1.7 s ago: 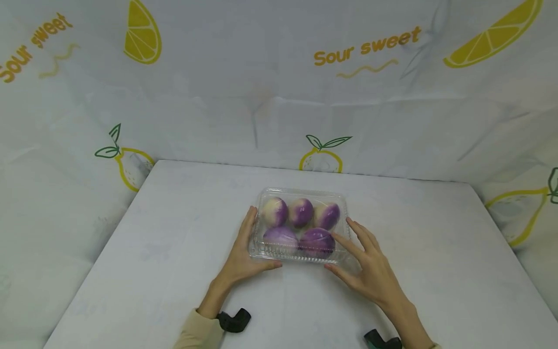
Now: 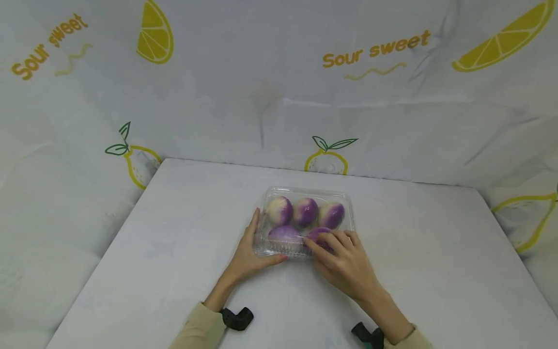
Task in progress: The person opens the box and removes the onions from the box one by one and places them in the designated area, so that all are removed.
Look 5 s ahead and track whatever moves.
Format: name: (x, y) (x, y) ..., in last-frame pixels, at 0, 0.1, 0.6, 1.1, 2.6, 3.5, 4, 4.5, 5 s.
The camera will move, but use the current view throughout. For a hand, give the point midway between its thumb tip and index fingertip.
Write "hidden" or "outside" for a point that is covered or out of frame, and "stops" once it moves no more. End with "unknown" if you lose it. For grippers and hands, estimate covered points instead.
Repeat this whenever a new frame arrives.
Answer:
right hand: (317, 251) (313, 250) (294, 247) (289, 245) (297, 218) (291, 219) (305, 201) (352, 167) (369, 160)

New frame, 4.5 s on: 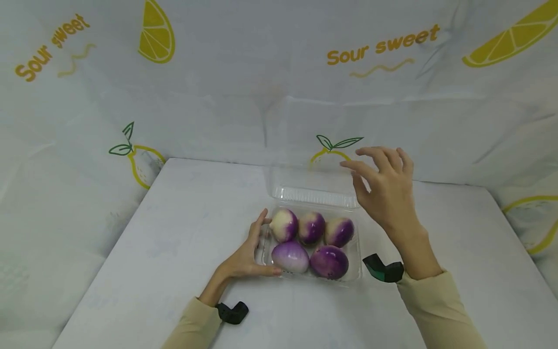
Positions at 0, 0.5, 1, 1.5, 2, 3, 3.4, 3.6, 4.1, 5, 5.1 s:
right hand: (357, 167) (375, 159) (372, 173) (362, 194) (359, 202) (344, 245) (338, 264) (335, 269) (332, 269) (340, 264) (346, 262)

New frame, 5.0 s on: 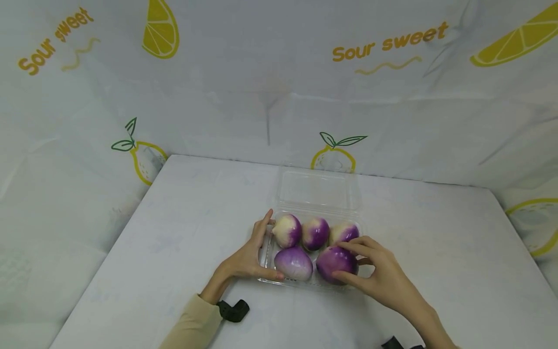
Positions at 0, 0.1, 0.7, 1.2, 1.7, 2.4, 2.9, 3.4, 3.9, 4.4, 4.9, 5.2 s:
large purple onion: (337, 265) (341, 262) (374, 256) (390, 255) (394, 258) (391, 255) (402, 236) (401, 231) (399, 229) (394, 227) stops
right hand: (343, 264) (348, 262) (382, 254) (402, 252) (404, 255) (396, 258) (408, 240) (409, 233) (406, 232) (405, 231) (393, 228) (375, 232)

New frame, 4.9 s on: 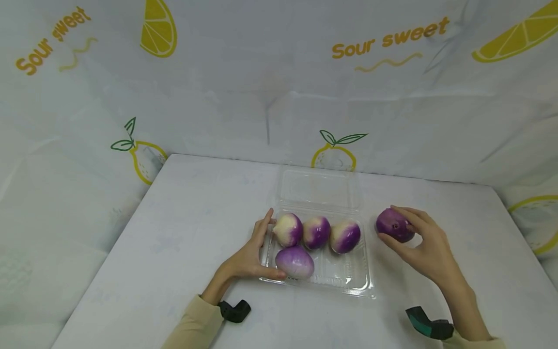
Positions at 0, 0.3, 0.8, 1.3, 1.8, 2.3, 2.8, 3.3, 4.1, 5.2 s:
purple and white onion: (344, 237) (344, 237) (344, 237) (345, 237) (345, 236) (347, 235) (355, 233) (366, 230) (416, 223) (438, 227)
right hand: (394, 226) (376, 230) (354, 241) (351, 240) (352, 241) (353, 239) (358, 235) (369, 231) (416, 223) (441, 225)

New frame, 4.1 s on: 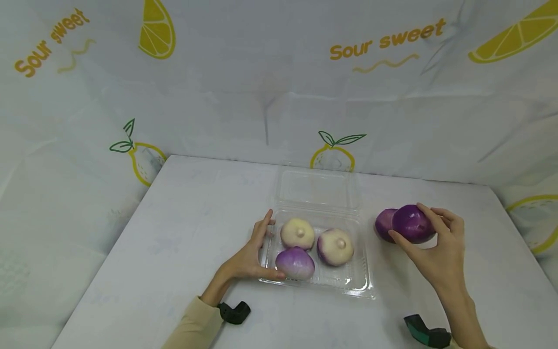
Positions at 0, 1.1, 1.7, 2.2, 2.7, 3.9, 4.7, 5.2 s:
purple and white onion: (414, 223) (436, 227) (435, 231) stops
right hand: (414, 223) (439, 225) (438, 230) (437, 231) (437, 231) (429, 224) (356, 241) (340, 248)

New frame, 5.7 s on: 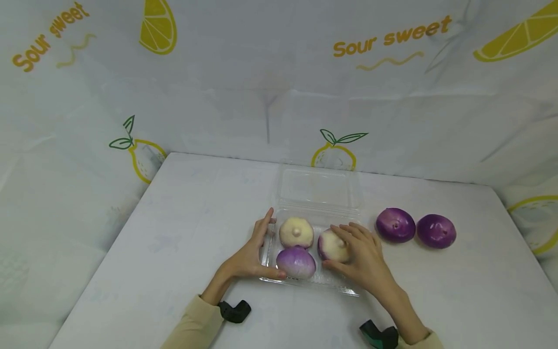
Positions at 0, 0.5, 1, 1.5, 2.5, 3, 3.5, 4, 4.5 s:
purple and white onion: (336, 246) (339, 243) (352, 236) (380, 228) (441, 225) (463, 227) (479, 231) (477, 236) (474, 239)
right hand: (335, 247) (339, 243) (349, 237) (378, 229) (441, 222) (464, 221) (481, 224) (481, 232) (479, 234)

